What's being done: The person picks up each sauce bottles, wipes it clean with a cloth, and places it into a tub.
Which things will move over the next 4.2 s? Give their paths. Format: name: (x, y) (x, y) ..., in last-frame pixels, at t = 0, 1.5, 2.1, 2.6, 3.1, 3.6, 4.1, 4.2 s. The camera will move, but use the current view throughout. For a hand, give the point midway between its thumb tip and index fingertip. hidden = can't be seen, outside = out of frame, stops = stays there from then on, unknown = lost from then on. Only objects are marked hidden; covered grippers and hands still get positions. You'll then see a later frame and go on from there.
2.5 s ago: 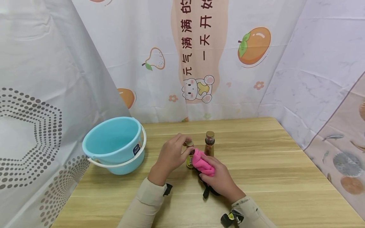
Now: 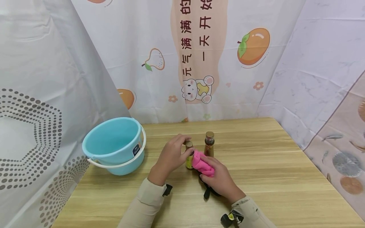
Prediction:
sauce bottle with yellow-green label: (189, 157) (178, 138) (155, 113) (136, 107) (126, 112) (123, 121) (126, 127) (126, 127)
left hand: (192, 145) (172, 123) (142, 94) (119, 86) (110, 92) (108, 103) (112, 117) (112, 119)

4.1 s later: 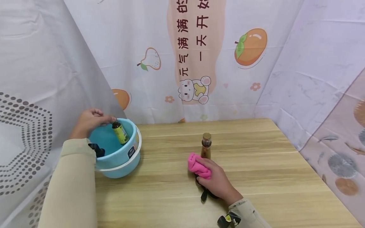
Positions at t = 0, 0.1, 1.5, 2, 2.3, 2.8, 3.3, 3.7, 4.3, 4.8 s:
sauce bottle with yellow-green label: (119, 131) (120, 132) (123, 138) (124, 134) stops
brown sauce bottle with gold cap: (206, 147) (206, 147) (206, 147) (206, 147) (206, 147) (206, 147) (206, 147) (210, 148) (200, 153) (196, 152)
pink cloth with black trim: (199, 167) (199, 167) (199, 168) (201, 167) (213, 156) (234, 146) (227, 152) (223, 154) (214, 159) (210, 161)
left hand: (106, 118) (106, 120) (112, 129) (108, 121) (114, 111) (155, 117) (201, 136) (209, 141) (198, 146) (197, 146)
right hand: (196, 171) (196, 171) (195, 170) (197, 169) (214, 159) (237, 150) (227, 149) (221, 153) (211, 158) (207, 156)

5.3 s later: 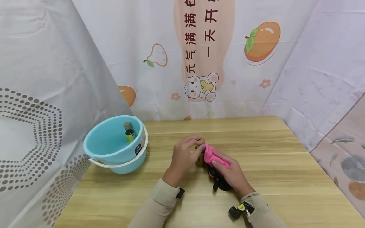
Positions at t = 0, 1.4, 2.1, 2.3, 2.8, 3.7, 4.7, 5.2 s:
brown sauce bottle with gold cap: (201, 154) (207, 151) (207, 155) (207, 155) (208, 158) (207, 158) stops

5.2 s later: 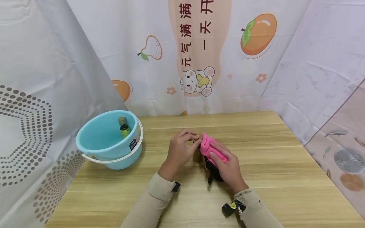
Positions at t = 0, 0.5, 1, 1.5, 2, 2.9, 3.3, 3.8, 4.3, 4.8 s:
right hand: (210, 150) (208, 151) (207, 153) (206, 155) (207, 152) (206, 157) (209, 151) (208, 152) (206, 155) (207, 157)

